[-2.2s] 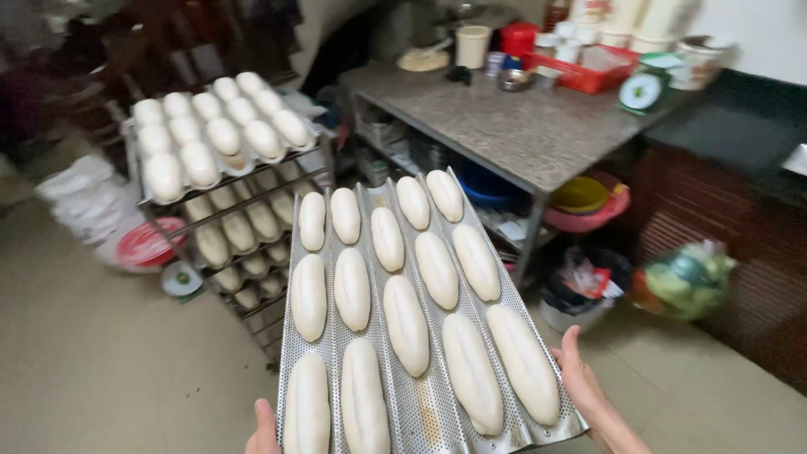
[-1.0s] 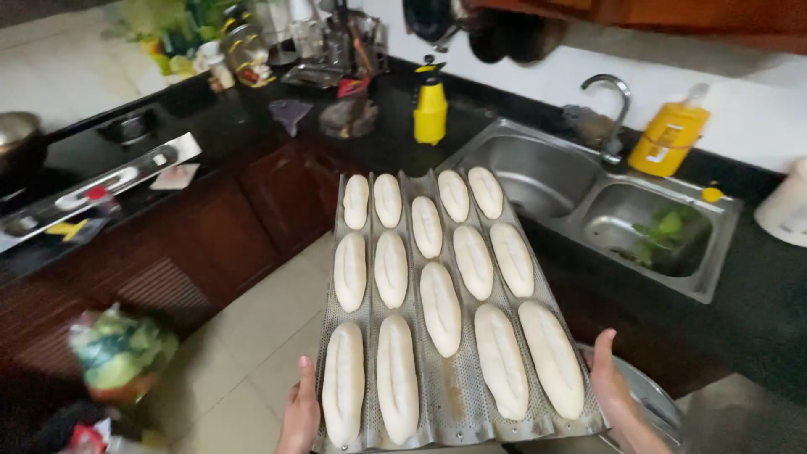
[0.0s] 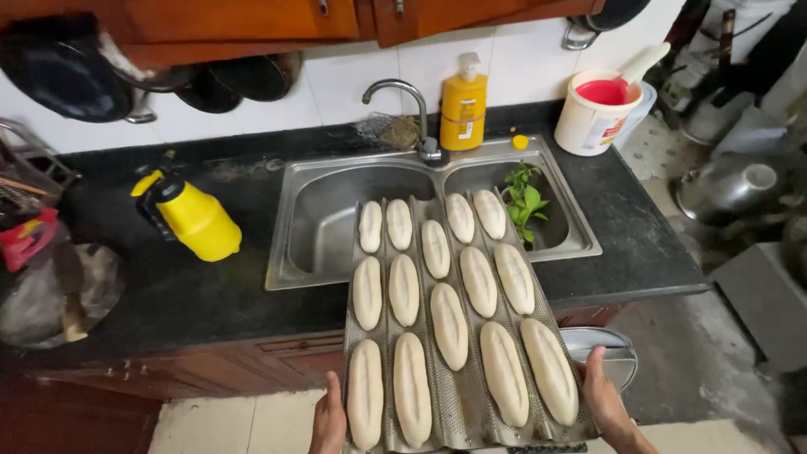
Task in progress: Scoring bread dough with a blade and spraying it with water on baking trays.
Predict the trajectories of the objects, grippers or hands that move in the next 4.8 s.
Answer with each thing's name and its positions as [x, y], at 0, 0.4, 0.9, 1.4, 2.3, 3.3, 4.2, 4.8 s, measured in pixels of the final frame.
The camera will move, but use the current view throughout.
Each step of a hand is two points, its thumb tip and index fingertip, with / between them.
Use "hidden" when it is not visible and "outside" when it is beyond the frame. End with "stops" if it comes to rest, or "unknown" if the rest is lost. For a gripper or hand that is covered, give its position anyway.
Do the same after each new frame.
perforated baking tray with 14 dough loaves: [448, 315] [455, 294] [453, 276] stops
yellow pump spray bottle with black handle: [193, 218] [193, 218] [193, 218] [193, 218] [190, 215] [565, 214] [602, 290] [509, 380]
left hand: [329, 375]/[354, 401] [347, 359]/[365, 375] [355, 338]/[370, 351] [196, 331]/[217, 328] [42, 369]/[82, 356] [216, 278]/[250, 276] [247, 292]/[267, 285] [234, 336]/[260, 329]
right hand: [597, 349]/[562, 368] [589, 315]/[544, 338] [583, 294]/[553, 320] [358, 204]/[356, 209] [153, 150]/[155, 176] [532, 100]/[531, 144] [574, 178]/[567, 215] [527, 266]/[505, 304]

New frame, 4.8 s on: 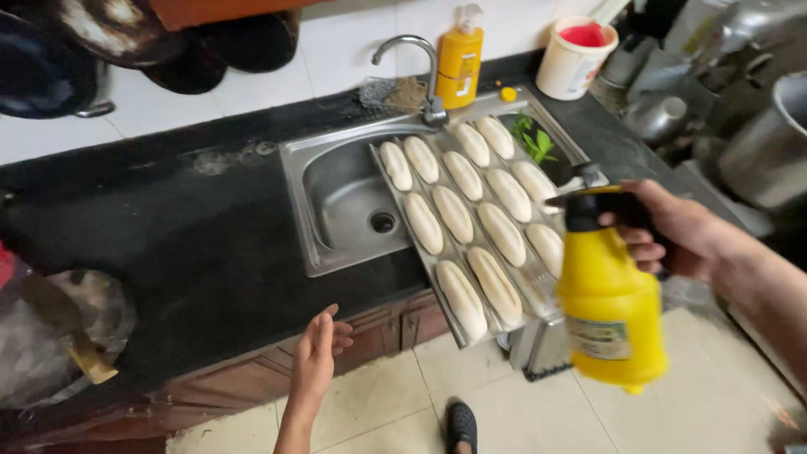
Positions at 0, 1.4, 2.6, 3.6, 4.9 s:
perforated baking tray with 14 dough loaves: [496, 224] [496, 224] [496, 224] [496, 224] [537, 262]
yellow pump spray bottle with black handle: [607, 293] [616, 177] [209, 226] [217, 224] [217, 224]
left hand: [325, 319]/[339, 310] [305, 314]/[313, 303] [140, 365]/[157, 349] [392, 290]/[392, 289] unknown
right hand: [628, 184]/[612, 221] [594, 76]/[594, 111] [179, 213]/[184, 219] [606, 164]/[587, 180] [721, 319]/[669, 333]

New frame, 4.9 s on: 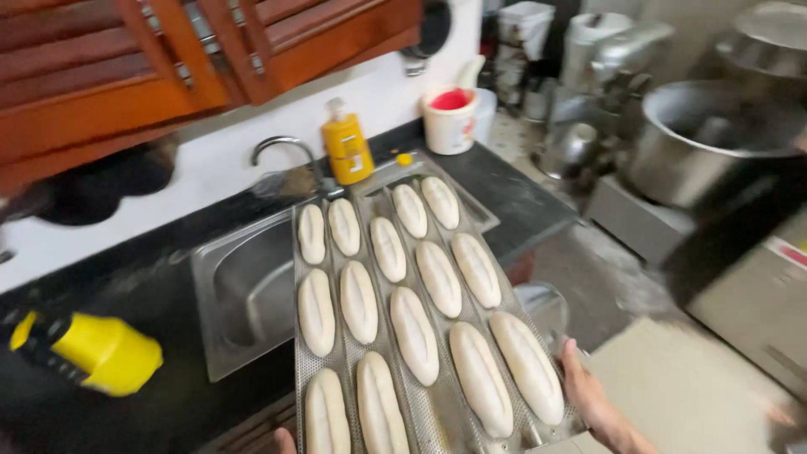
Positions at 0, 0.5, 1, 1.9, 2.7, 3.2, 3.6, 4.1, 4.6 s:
perforated baking tray with 14 dough loaves: [411, 322] [708, 436] outside hidden hidden hidden hidden hidden hidden
right hand: [572, 345]/[545, 366] outside unknown

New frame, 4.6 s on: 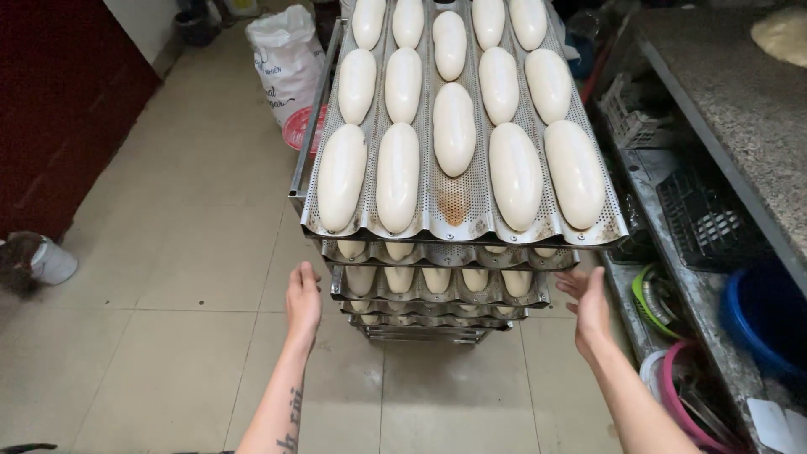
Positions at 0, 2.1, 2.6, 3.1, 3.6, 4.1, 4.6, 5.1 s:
dark-edged baking tray with 15 dough loaves: [439, 284] outside hidden hidden hidden hidden hidden hidden
right hand: [601, 267]/[560, 269] outside unknown

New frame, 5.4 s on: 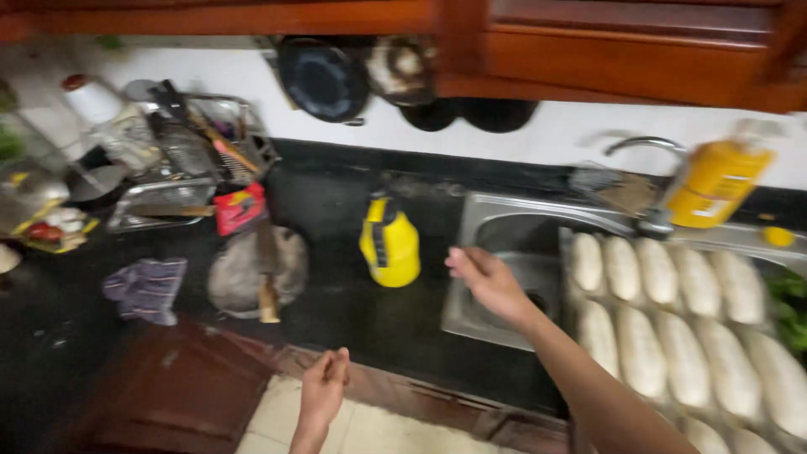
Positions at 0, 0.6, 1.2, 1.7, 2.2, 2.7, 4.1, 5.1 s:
yellow pump spray bottle with black handle: [390, 242] [404, 248] outside outside outside outside outside [403, 290]
left hand: [342, 354]/[345, 373] [295, 356]/[302, 370] [451, 302]/[448, 328] [466, 353]/[461, 384] [458, 373]/[461, 403] [437, 403]/[433, 439] outside outside
right hand: [458, 255]/[452, 255] [422, 202]/[404, 216] outside outside outside outside outside [386, 283]/[384, 284]

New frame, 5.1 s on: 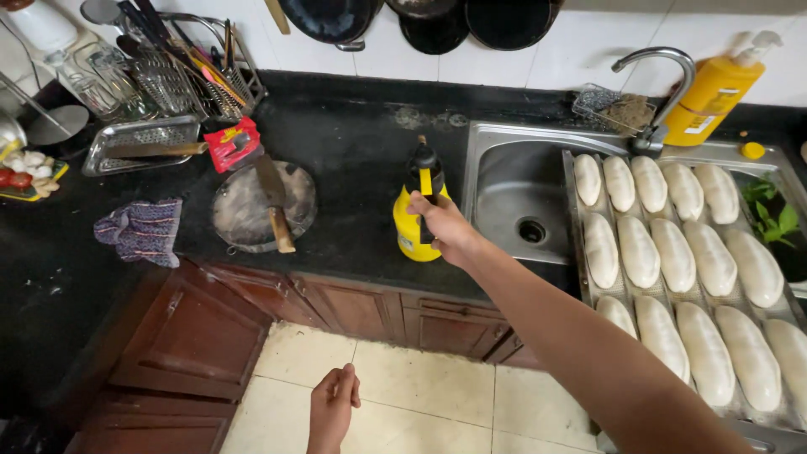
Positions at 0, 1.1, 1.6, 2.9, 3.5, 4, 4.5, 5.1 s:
dark-edged baking tray with 15 dough loaves: [687, 280] [660, 280] [650, 286] outside hidden hidden hidden hidden
left hand: [348, 368]/[355, 394] [557, 321]/[552, 335] [531, 321]/[531, 335] outside outside unknown
right hand: [417, 196]/[411, 200] outside/[805, 386] outside/[788, 390] unknown

